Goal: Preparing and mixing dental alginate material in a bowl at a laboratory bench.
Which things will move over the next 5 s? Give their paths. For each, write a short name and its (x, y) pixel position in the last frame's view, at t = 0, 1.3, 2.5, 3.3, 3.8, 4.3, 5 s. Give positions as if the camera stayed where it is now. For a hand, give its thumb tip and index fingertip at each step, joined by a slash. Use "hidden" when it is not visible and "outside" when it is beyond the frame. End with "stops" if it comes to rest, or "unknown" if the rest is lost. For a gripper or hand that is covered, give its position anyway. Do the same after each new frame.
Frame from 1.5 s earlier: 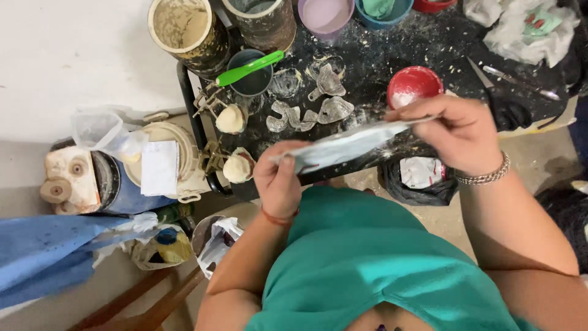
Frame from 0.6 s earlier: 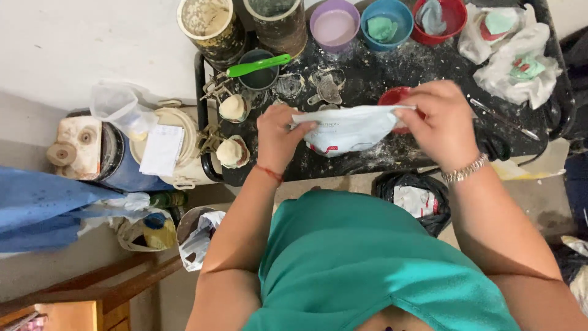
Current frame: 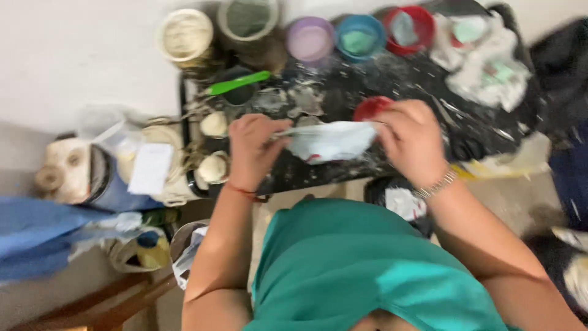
black-handled scissors: (461, 140) (359, 130) (340, 119) (325, 125) (324, 116) (414, 83) (457, 126)
cut-off pouch corner: hidden hidden hidden hidden (259, 129) (296, 126) (298, 115)
left hand: (290, 139)/(286, 129) (294, 124)/(293, 135) (295, 120)/(295, 129) (297, 118)/(296, 127) (252, 132)/(253, 128) (289, 133)/(290, 131) (295, 117)/(293, 118)
right hand: (376, 122)/(373, 119) (389, 156)/(375, 112) (378, 120)/(366, 105) (349, 133)/(330, 111) (353, 125)/(333, 103) (423, 115)/(425, 81) (461, 150)/(467, 136)

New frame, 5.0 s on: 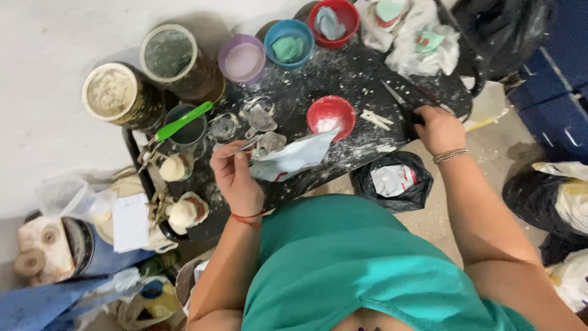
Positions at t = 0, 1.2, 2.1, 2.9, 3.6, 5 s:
white alginate pouch: (292, 157) (290, 160) (286, 161) (314, 170) (313, 171) (310, 174)
cut-off pouch corner: (241, 148) (413, 113) hidden hidden hidden hidden
left hand: (238, 151)/(236, 153) (256, 169)/(245, 156) (275, 166)/(263, 155) (273, 184)/(266, 187) (262, 174)/(260, 180) (277, 213)/(270, 194)
right hand: (417, 126)/(418, 111) (432, 115)/(436, 118) (427, 176)/(425, 174) (345, 151)/(344, 150) (348, 153)/(345, 151) (343, 150)/(339, 148)

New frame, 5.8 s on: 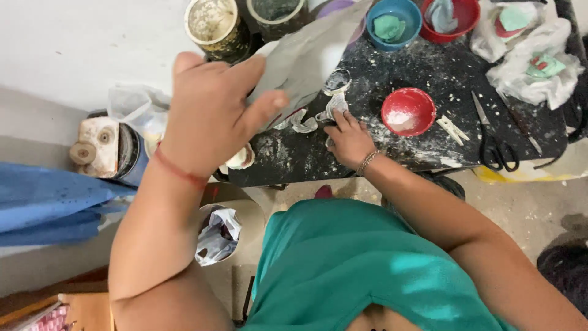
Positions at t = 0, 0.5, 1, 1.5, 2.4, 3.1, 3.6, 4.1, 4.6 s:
white alginate pouch: (301, 63) (353, 57) (333, 56) (342, 65) (337, 60) (338, 58) (338, 67) stops
black-handled scissors: (491, 136) (491, 136) (491, 136) (486, 127) (498, 148) (484, 153) (313, 238) outside outside
metal upper impression tray: (331, 142) (342, 142) stops
metal upper impression tray: (336, 105) (342, 150) stops
left hand: (285, 101)/(247, 97) (332, 59)/(305, 67) (301, 40)/(301, 50) (316, 72)/(314, 49) (329, 27)/(325, 37) (322, 53)/(315, 19) (307, 227)/(300, 219) outside outside
right hand: (330, 147)/(325, 130) (350, 161)/(346, 131) (463, 132)/(460, 125) (480, 137)/(487, 123) (487, 157)/(498, 141) (476, 158)/(484, 146) (319, 234)/(305, 213) (173, 329)/(166, 325) outside/(54, 325)

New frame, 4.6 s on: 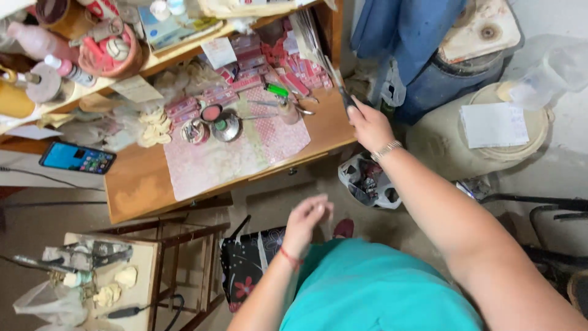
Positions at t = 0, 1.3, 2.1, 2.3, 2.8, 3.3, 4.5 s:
left hand: (326, 208)/(330, 199) outside outside outside outside unknown
right hand: (350, 110)/(349, 99) outside outside outside outside outside outside

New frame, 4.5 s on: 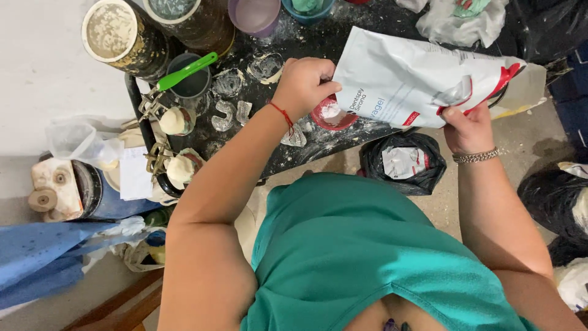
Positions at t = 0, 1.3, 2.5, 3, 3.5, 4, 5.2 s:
white alginate pouch: (423, 80) (414, 78) (410, 73) (413, 72) (411, 69) (410, 68) (413, 59)
left hand: (337, 87)/(324, 86) (327, 88)/(312, 93) (325, 85)/(305, 89) (328, 87)/(315, 89) (327, 83)/(312, 87) (326, 84)/(315, 84) (344, 63)/(334, 65)
right hand: (444, 110)/(452, 76) (442, 103)/(455, 66) (441, 97)/(457, 64) (446, 96)/(461, 62) (445, 94)/(459, 56) (443, 92)/(457, 62) (447, 95)/(450, 67)

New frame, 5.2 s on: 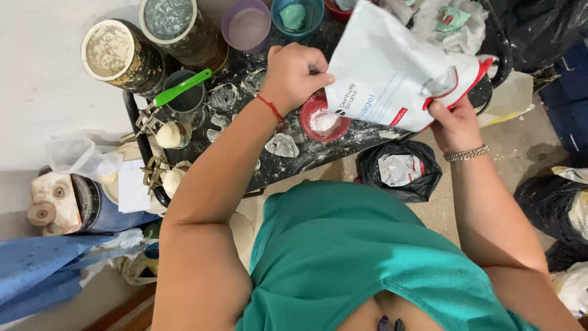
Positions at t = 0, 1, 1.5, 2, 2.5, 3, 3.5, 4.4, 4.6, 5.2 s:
white alginate pouch: (400, 72) hidden hidden hidden outside outside outside hidden hidden hidden
red mixing bowl with powder: (324, 120) (324, 120) (324, 120) (324, 120) (322, 114) (251, 149) (241, 140) (308, 123) (308, 123) (304, 127)
purple bowl of water: (246, 26) (246, 26) (246, 26) (246, 26) (246, 26) (246, 26) (260, 46) (342, 93) (341, 95) (331, 95)
right hand: (431, 106)/(433, 79) (508, 126)/(504, 116) (517, 120)/(516, 111) (364, 112)/(360, 102) (341, 107)/(335, 106) (256, 63)/(257, 35) (278, 76)/(281, 67) (357, 127)/(368, 117) (356, 127)/(368, 118) (350, 127)/(360, 117)

